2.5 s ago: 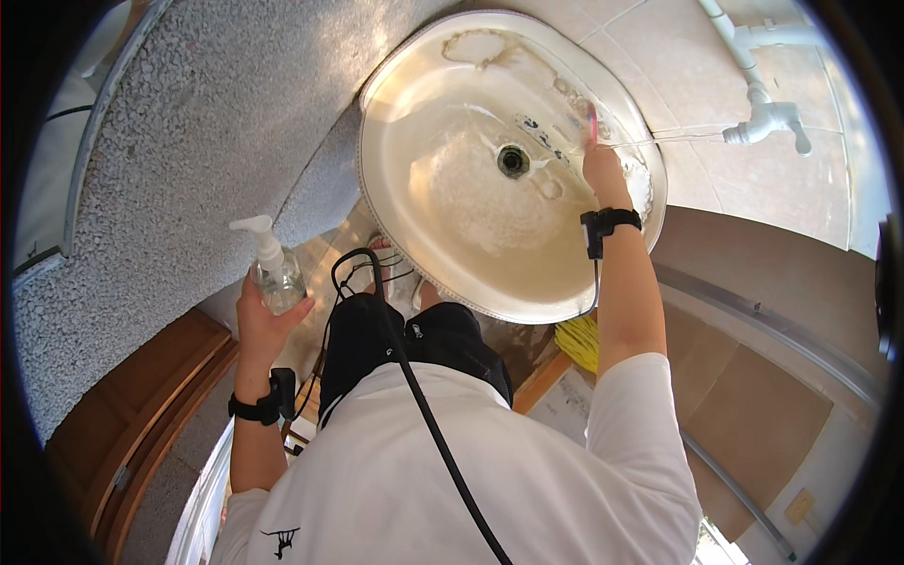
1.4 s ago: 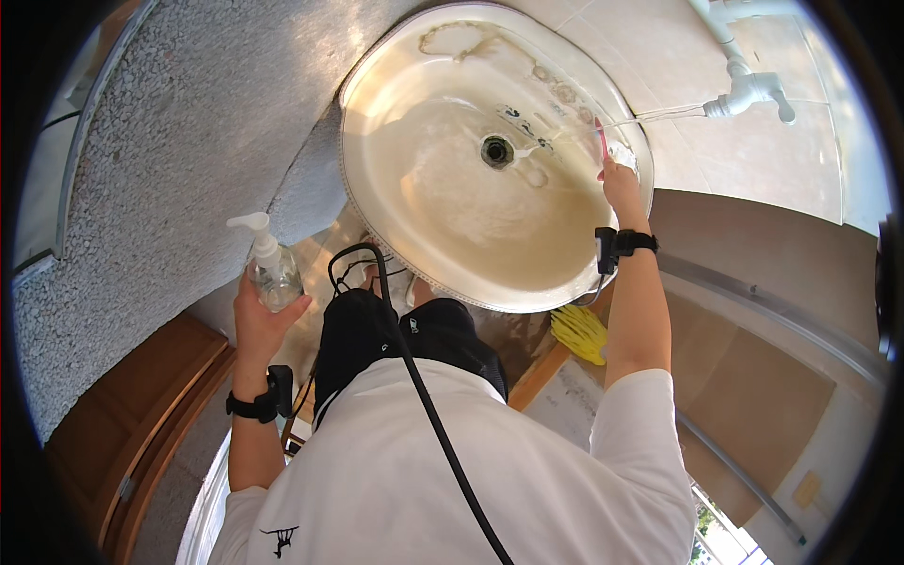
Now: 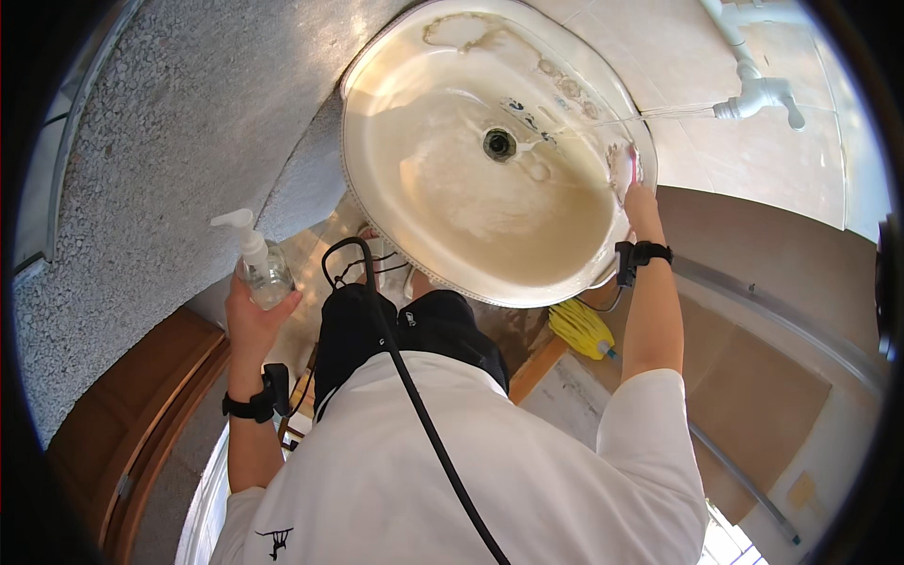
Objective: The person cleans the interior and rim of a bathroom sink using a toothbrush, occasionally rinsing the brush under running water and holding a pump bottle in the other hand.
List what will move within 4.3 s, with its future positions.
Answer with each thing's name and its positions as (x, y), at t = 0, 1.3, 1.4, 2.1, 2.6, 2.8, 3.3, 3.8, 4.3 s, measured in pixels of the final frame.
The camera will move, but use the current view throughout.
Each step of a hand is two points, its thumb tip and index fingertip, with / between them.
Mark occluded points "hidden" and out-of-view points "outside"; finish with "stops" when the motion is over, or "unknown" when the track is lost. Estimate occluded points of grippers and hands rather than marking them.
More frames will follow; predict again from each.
pink toothbrush: (634, 169) (535, 302) (531, 304) (495, 299) (485, 298) (496, 307) (614, 229) (567, 102) (558, 110)
clear pump bottle: (264, 267) (280, 218) (283, 218) (291, 202) (287, 204) (287, 200) (292, 200) (263, 237) (260, 235)
left hand: (293, 290)/(263, 253) (312, 256)/(292, 207) (314, 255)/(294, 205) (316, 243)/(309, 183) (310, 244)/(302, 184) (308, 244)/(302, 184) (309, 237)/(298, 183) (302, 264)/(263, 216) unknown
right hand: (624, 180)/(627, 190) (548, 316)/(546, 325) (535, 320)/(534, 329) (499, 317)/(501, 327) (487, 316)/(487, 330) (500, 324)/(501, 333) (605, 237)/(595, 248) (565, 117)/(554, 127) (558, 121)/(555, 133)

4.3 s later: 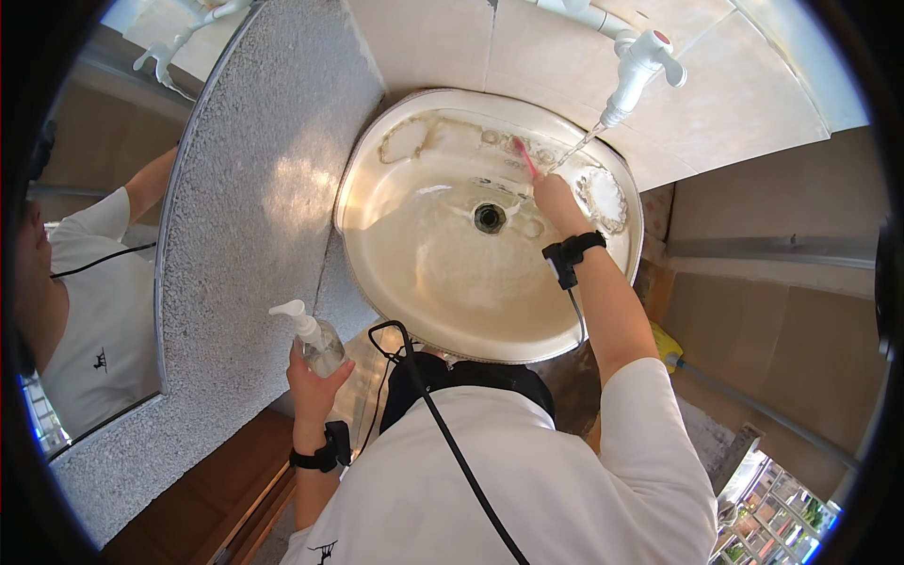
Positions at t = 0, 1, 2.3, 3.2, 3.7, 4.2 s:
pink toothbrush: (528, 161) (548, 197) (574, 167) (513, 142) (524, 148) (531, 158)
right hand: (531, 173)/(535, 183) (558, 196)/(575, 201) (580, 176)/(592, 188) (514, 156)/(524, 165) (522, 161)/(537, 170) (546, 175)/(555, 186)

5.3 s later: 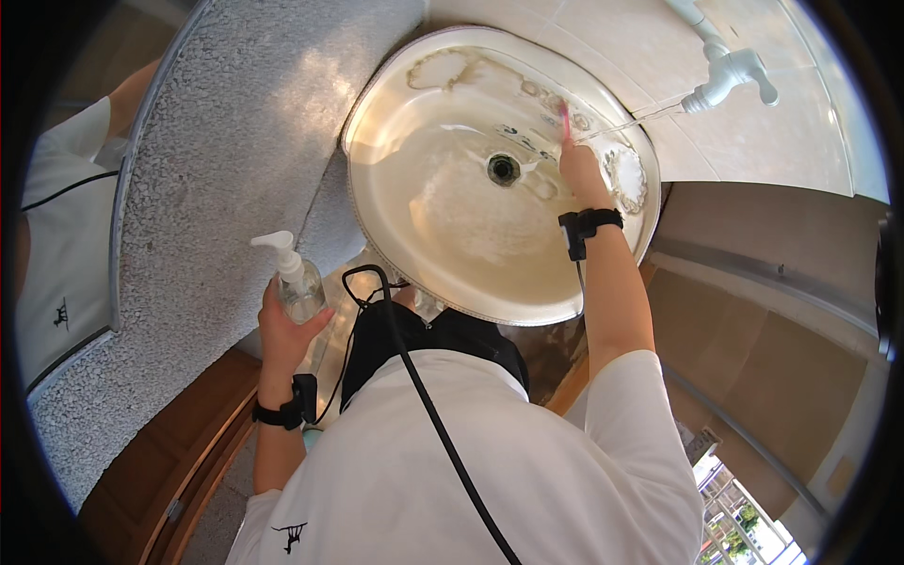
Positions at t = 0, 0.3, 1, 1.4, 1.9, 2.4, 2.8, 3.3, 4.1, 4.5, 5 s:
pink toothbrush: (566, 124) (560, 120) (618, 169) (595, 179) (592, 149) (573, 137) (575, 137) (715, 128) (742, 140) (716, 102) (711, 89)
clear pump bottle: (298, 282) (299, 283) (293, 283) (300, 268) (309, 254) (310, 250) (308, 248) (313, 243) (305, 249) (306, 244) (315, 248)
left hand: (327, 307)/(289, 267) (328, 308)/(292, 266) (322, 306)/(289, 268) (327, 293)/(296, 252) (335, 281)/(305, 234) (335, 278)/(307, 231) (333, 278)/(308, 236) (339, 272)/(313, 230) (333, 278)/(307, 232) (337, 275)/(314, 231) (343, 277)/(321, 233)
right hand: (567, 131)/(568, 155) (562, 133)/(566, 145) (618, 180)/(620, 197) (597, 195)/(588, 216) (576, 155)/(576, 169) (571, 153)/(566, 162) (582, 150)/(584, 166) (723, 165)/(724, 178) (753, 163)/(749, 170) (698, 116)/(669, 115) (690, 93)/(655, 84)

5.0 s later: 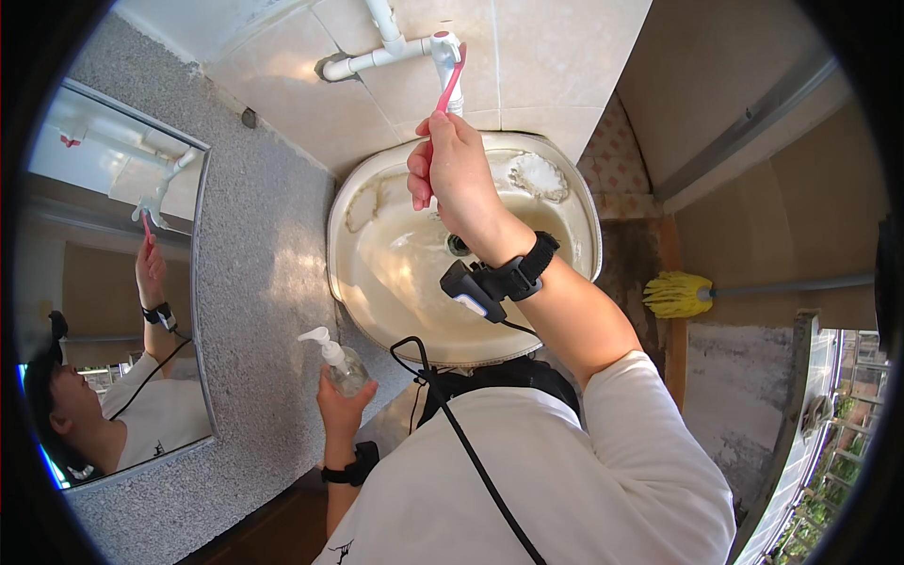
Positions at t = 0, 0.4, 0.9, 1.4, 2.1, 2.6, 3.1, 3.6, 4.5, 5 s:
pink toothbrush: (449, 89) (448, 87) (466, 73) (464, 54) (519, 98) (501, 121) (499, 116) (501, 118) (505, 71) (519, 69)
right hand: (437, 110)/(418, 130) (434, 108)/(416, 126) (471, 101)/(460, 128) (480, 77)/(483, 101) (548, 100)/(555, 104) (524, 129)/(543, 129) (528, 114)/(545, 114) (534, 118)/(550, 117) (528, 79)/(553, 87) (540, 73)/(571, 81)

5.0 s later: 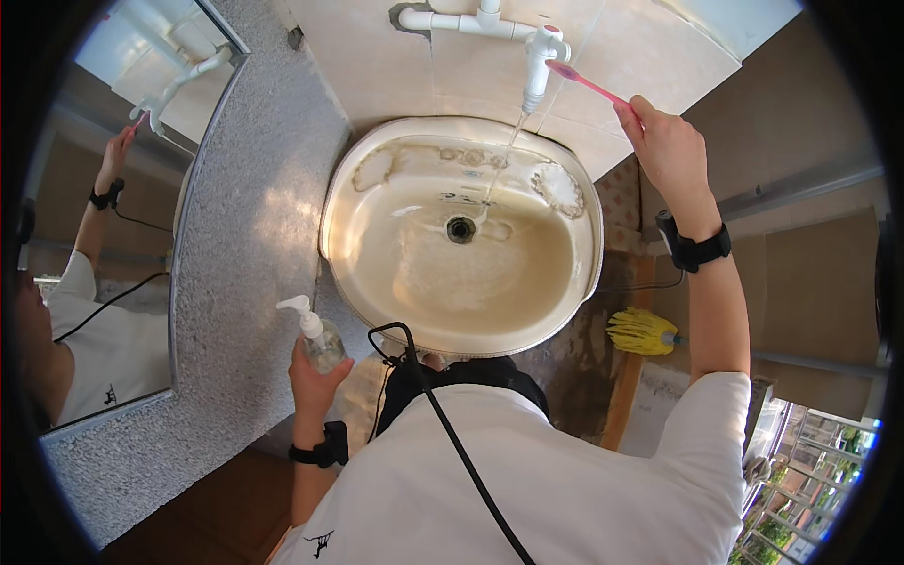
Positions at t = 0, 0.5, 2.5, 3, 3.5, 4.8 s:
pink toothbrush: (595, 88) (566, 64) (551, 77) (555, 81) (551, 103) (540, 113)
right hand: (614, 99)/(637, 116) (594, 72)/(616, 80) (548, 99)/(529, 140) (567, 112)/(549, 155) (568, 131)/(569, 154) (567, 130)/(574, 142)

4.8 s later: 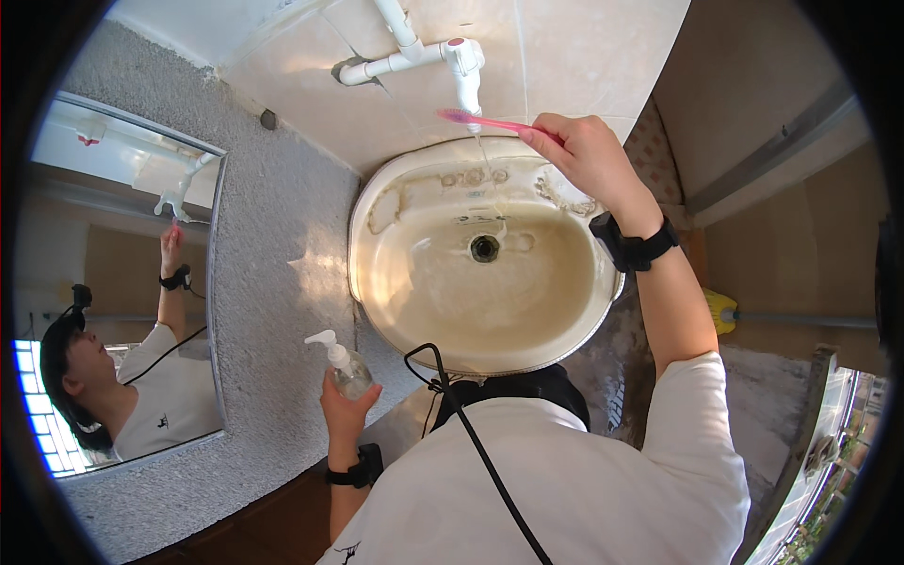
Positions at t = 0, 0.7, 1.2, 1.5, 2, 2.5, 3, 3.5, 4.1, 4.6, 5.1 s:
pink toothbrush: (500, 124) (512, 77) (528, 146) (532, 187) (530, 181) (521, 181) (549, 181) (531, 139) (556, 195) (540, 181) (526, 185)
clear pump bottle: (349, 370) (351, 369) (346, 374) (355, 378) (356, 391) (360, 398) (448, 292) (526, 212) (494, 242) (398, 293) (359, 343)
left hand: (377, 383)/(347, 362) (377, 383)/(348, 360) (375, 387)/(343, 363) (384, 391)/(350, 366) (382, 401)/(345, 379) (385, 406)/(350, 388) (458, 323)/(425, 277) (532, 230)/(519, 218) (504, 249)/(502, 245) (413, 312)/(398, 290) (379, 364)/(361, 339)
right hand: (531, 134)/(547, 142) (533, 90)/(547, 125) (543, 161)/(556, 187) (539, 214)/(542, 217) (539, 191)/(541, 203) (529, 192)/(539, 212) (554, 198)/(558, 216) (531, 160)/(530, 160) (561, 203)/(562, 214) (545, 195)/(543, 211) (536, 202)/(542, 208)

